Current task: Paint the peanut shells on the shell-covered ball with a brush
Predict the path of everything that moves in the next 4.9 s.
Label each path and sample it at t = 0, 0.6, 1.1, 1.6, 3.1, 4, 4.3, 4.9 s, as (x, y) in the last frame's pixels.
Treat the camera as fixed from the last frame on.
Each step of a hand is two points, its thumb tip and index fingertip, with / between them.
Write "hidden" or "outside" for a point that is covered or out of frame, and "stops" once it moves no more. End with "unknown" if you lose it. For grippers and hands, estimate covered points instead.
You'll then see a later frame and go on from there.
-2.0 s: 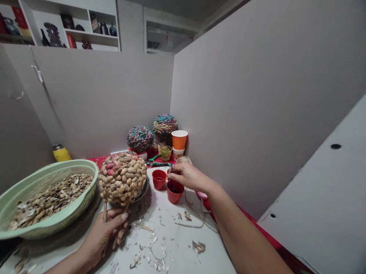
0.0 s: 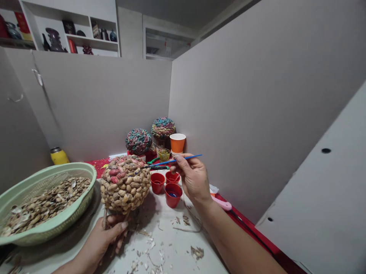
thin blue paintbrush: (175, 161) (171, 165) (172, 163) (170, 162) (172, 161) (188, 157) (194, 178) (183, 192)
right hand: (176, 156)/(175, 159) (175, 159)/(174, 163) (174, 159)/(172, 160) (172, 159)/(171, 159) (174, 159)/(173, 159) (191, 155)/(193, 154) (195, 176)/(196, 176) (179, 194)/(178, 194)

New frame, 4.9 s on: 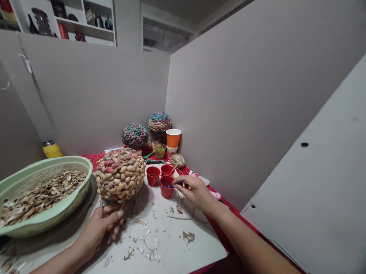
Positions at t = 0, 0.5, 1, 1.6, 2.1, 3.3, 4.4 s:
thin blue paintbrush: (177, 183) (189, 178) (187, 161) (158, 154) (163, 154) stops
right hand: (173, 185)/(172, 186) (193, 173)/(194, 175) (193, 157)/(195, 159) (161, 146)/(165, 151) (166, 149)/(169, 153) stops

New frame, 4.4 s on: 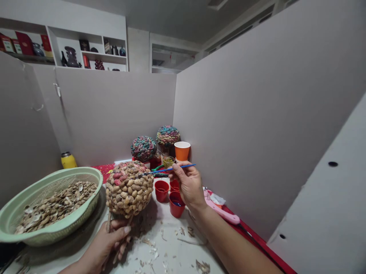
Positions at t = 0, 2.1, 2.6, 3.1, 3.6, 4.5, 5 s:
thin blue paintbrush: (169, 170) hidden (169, 173) (172, 172) (191, 170) (177, 190) (178, 184)
left hand: (132, 225)/(128, 237) (133, 226)/(131, 223) (128, 230)/(127, 217) (132, 227)/(131, 222) (133, 227)/(127, 233) (134, 227)/(131, 229) (133, 227)/(129, 232)

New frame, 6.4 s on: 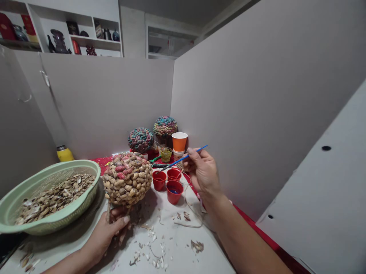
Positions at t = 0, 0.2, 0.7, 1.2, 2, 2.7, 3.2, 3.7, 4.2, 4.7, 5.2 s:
thin blue paintbrush: (182, 159) (175, 166) (170, 167) (167, 169) (164, 166) (167, 168) (167, 169) (166, 169) (164, 170) (165, 170) (167, 169)
right hand: (187, 148)/(188, 155) (177, 160)/(179, 165) (174, 162)/(176, 166) (171, 165)/(171, 166) (170, 164)/(170, 164) (169, 167)/(169, 167) stops

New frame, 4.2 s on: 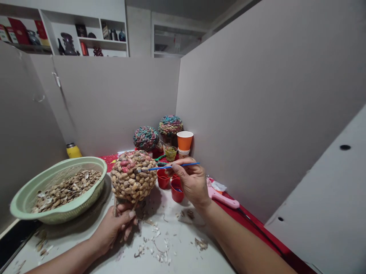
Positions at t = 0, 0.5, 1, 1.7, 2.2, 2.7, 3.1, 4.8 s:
thin blue paintbrush: (169, 167) (170, 167) (172, 166) (169, 164) (171, 162) (174, 165) (177, 168) (194, 176)
right hand: (173, 164)/(173, 165) (173, 164)/(173, 165) (175, 163)/(174, 164) (172, 164)/(171, 163) (173, 163)/(172, 162) (175, 164)/(174, 163) (175, 168)/(174, 166) (195, 169)/(196, 173)

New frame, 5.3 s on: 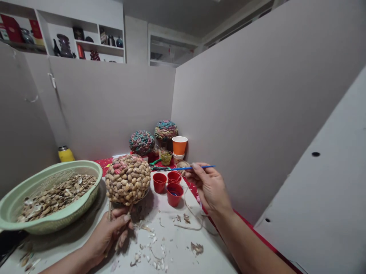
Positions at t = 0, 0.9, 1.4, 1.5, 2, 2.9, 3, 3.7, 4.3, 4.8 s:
thin blue paintbrush: (188, 168) (169, 170) (169, 178) (169, 178) (170, 180) (171, 182) (173, 180) (171, 189) (170, 188) (163, 196)
right hand: (191, 164)/(191, 165) (174, 168)/(173, 169) (172, 181)/(170, 176) (171, 183)/(171, 177) (171, 184)/(171, 179) (173, 185)/(173, 178) (174, 183)/(175, 178) (171, 191)/(170, 184) (172, 195)/(169, 188) (167, 202)/(162, 197)

